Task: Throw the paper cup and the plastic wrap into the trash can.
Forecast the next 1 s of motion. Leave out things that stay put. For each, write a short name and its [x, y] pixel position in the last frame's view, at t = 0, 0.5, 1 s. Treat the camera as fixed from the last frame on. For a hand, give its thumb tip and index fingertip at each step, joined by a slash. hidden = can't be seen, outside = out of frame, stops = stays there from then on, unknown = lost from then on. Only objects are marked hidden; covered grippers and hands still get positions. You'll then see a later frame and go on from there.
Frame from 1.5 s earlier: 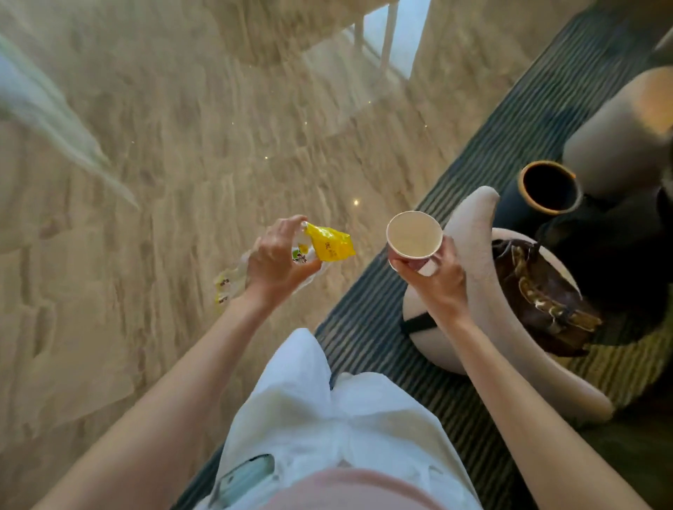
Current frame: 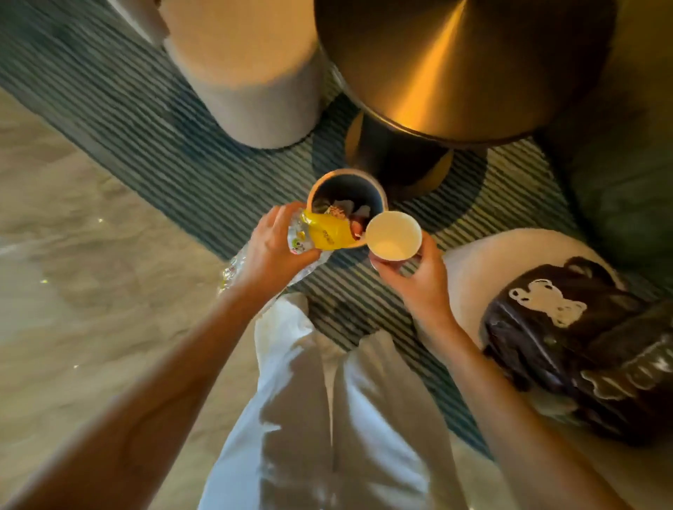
paper cup: [393, 238] [399, 225] [404, 217]
yellow and clear plastic wrap: [312, 232] [380, 192] [376, 194]
left hand: [318, 250]/[303, 208] [381, 204]/[385, 172] [379, 208]/[379, 173]

